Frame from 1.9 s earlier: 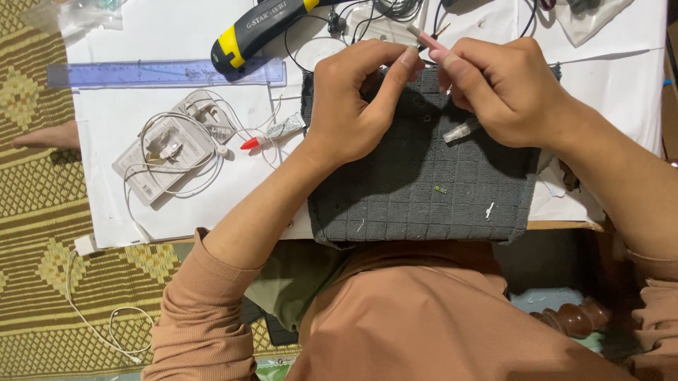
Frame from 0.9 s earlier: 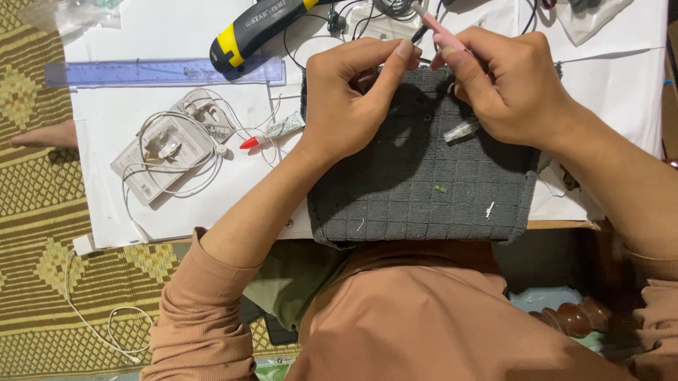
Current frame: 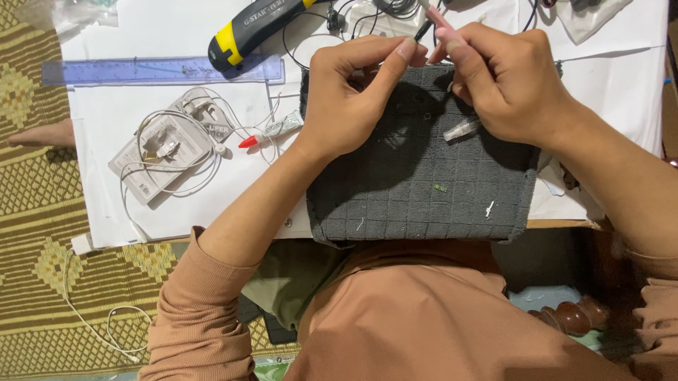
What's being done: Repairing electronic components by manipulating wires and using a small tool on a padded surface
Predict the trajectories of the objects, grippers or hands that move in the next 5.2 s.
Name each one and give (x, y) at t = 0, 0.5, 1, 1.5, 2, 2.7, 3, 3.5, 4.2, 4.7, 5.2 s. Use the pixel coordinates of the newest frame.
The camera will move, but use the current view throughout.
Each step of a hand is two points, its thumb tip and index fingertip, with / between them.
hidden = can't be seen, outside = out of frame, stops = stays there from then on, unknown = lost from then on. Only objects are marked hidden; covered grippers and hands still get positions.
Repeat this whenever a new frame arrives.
pink pen-shaped tool: (446, 32) (443, 45) (444, 48) (476, 8) (518, 26) (508, 28) (510, 12) (459, 45) (442, 57) (437, 69) (438, 79)
black earphone cable: (418, 35) (418, 37) (419, 33) (421, 36) (446, 67) (441, 89) (434, 81) (426, 64) (420, 68) (422, 82) (426, 91)
left hand: (411, 53)/(425, 55) (409, 53)/(426, 52) (408, 51)/(423, 50) (411, 53)/(424, 56) (423, 69)/(438, 87) (439, 110)/(458, 90) (433, 101)/(456, 64) (418, 73)/(432, 20) (429, 87)/(426, 9) (432, 97)/(434, 22) (424, 107)/(434, 25)
right hand: (448, 40)/(435, 59) (442, 59)/(432, 61) (443, 56)/(429, 60) (476, 17)/(470, 48) (466, 43)/(505, 46) (463, 61)/(493, 43) (493, 26)/(494, 38) (470, 42)/(471, 98) (454, 56)/(444, 81) (453, 71)/(451, 93) (451, 79)/(461, 101)

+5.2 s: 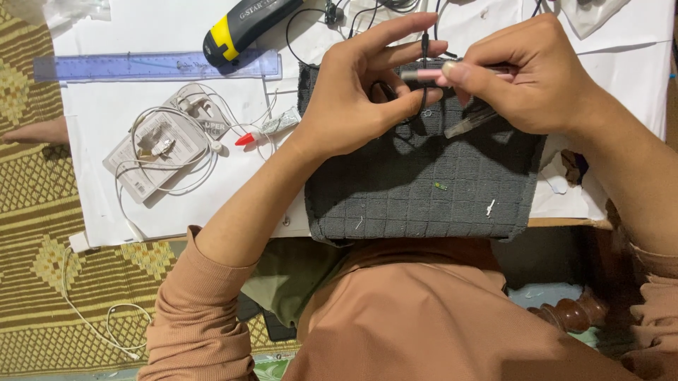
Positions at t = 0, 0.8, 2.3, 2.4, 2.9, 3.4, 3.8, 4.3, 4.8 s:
pink pen-shaped tool: (436, 75) (470, 82) (468, 75) (468, 53) (468, 49) (468, 54) (476, 41) (469, 63) (465, 74)
black earphone cable: (425, 87) (429, 75) (430, 72) (429, 80) (429, 79) (431, 87) (432, 86) (430, 89) (430, 93)
left hand: (423, 103)/(433, 19) (424, 114)/(435, 22) (429, 119)/(433, 17) (434, 118)/(429, 17) (431, 119)/(431, 15) (434, 133)/(438, 21) (434, 136)/(443, 27) (435, 138)/(441, 21) (436, 131)/(438, 22)
right hand: (450, 74)/(460, 97) (450, 88)/(463, 99) (450, 85)/(461, 99) (449, 57)/(460, 72) (449, 53)/(458, 65) (448, 57)/(455, 64) (458, 41)/(469, 60) (449, 67)/(459, 81) (445, 80)/(456, 90)

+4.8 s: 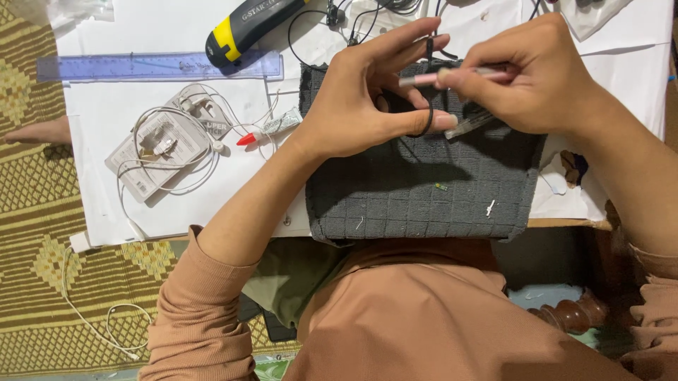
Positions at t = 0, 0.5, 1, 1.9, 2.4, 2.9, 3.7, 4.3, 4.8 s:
pink pen-shaped tool: (466, 74) (468, 55) (473, 74) (500, 28) (522, 22) (547, 23) (461, 40) (461, 39) (445, 38)
black earphone cable: (431, 93) (430, 89) (434, 93) (441, 66) (441, 59) (436, 63) (426, 30) (417, 55) (413, 63)
left hand: (437, 131)/(439, 22) (437, 133)/(436, 18) (437, 119)/(439, 19) (425, 96)/(433, 11) (399, 85)/(442, 14) (435, 78)/(438, 60) (408, 51)/(413, 30) (416, 75)/(432, 32) (421, 83)/(437, 21)
right hand: (446, 80)/(457, 90) (446, 57)/(455, 60) (455, 86)/(464, 90) (445, 93)/(492, 63) (460, 66)/(506, 45) (553, 67)/(490, 44) (449, 46)/(443, 59) (474, 29)/(461, 71) (452, 44)/(448, 50)

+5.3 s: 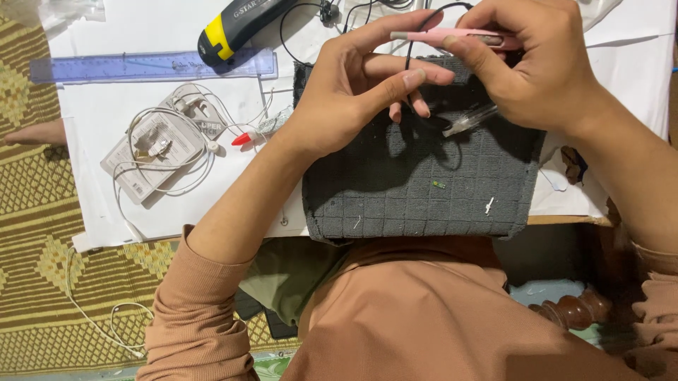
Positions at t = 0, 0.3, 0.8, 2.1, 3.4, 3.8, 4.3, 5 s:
pink pen-shaped tool: (462, 35) (464, 29) (473, 19) (476, 9) (468, 13) (454, 39) (454, 43) (451, 48)
black earphone cable: (408, 58) (408, 56) (410, 57) (413, 60) (404, 51) (399, 57) (401, 58) (400, 46)
left hand: (419, 82)/(432, 14) (418, 81)/(429, 10) (415, 84)/(432, 12) (418, 102)/(429, 12) (415, 86)/(443, 33) (415, 83)/outside (415, 88)/outside (420, 91)/outside
right hand: (446, 38)/(455, 36) (451, 29)/(462, 27) (458, 18)/(459, 19) (459, 6)/(458, 16) (451, 14)/(459, 30) (437, 46)/(448, 53) (435, 49)/(442, 63) (431, 57)/(435, 63)

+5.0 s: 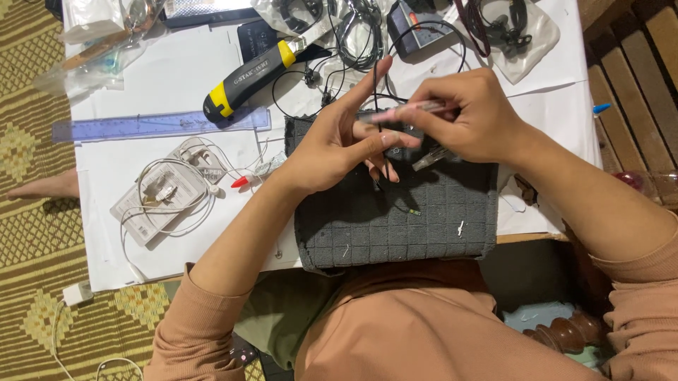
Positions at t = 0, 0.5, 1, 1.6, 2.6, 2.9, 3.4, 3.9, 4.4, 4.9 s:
pink pen-shaped tool: (416, 108) (419, 94) (417, 112) (405, 100) (416, 101) (421, 90) (417, 103) (419, 93) (426, 100) (431, 97)
black earphone cable: (376, 108) (381, 116) (377, 110) (383, 120) (378, 98) (389, 107) (378, 93) (379, 85) stops
left hand: (394, 140)/(386, 56) (394, 143)/(384, 55) (395, 145)/(386, 55) (399, 166)/(392, 57) (400, 153)/(411, 118) (402, 149)/(405, 135) (400, 135)/(403, 77) (393, 101)/(411, 102) (390, 95)/(404, 103) (387, 104)/(392, 92)
right hand: (402, 114)/(405, 119) (406, 101)/(409, 103) (405, 123)/(407, 129) (410, 98)/(404, 114) (397, 120)/(396, 113) (402, 106)/(399, 91) (408, 96)/(409, 108) (411, 89)/(424, 106) (407, 102)/(422, 104) (404, 99)/(423, 102)

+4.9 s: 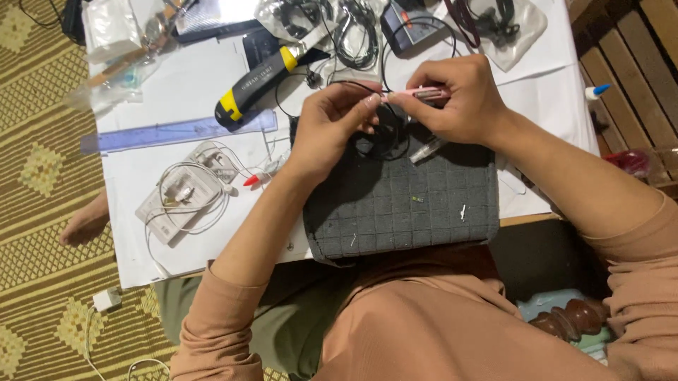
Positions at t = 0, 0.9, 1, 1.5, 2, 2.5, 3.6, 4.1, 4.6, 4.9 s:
black earphone cable: (366, 88) (356, 81) (358, 79) (357, 81) (349, 80) (344, 77) (356, 92) (359, 86) (359, 90) (357, 96)
left hand: (375, 104)/(380, 91) (370, 94)/(375, 89) (373, 96)/(374, 92) (375, 96)/(372, 87) (365, 89)/(365, 86) (356, 82)/(360, 87) (375, 105)/(365, 89) (377, 103)/(375, 82) (377, 102)/(382, 90) (377, 105)/(378, 93)

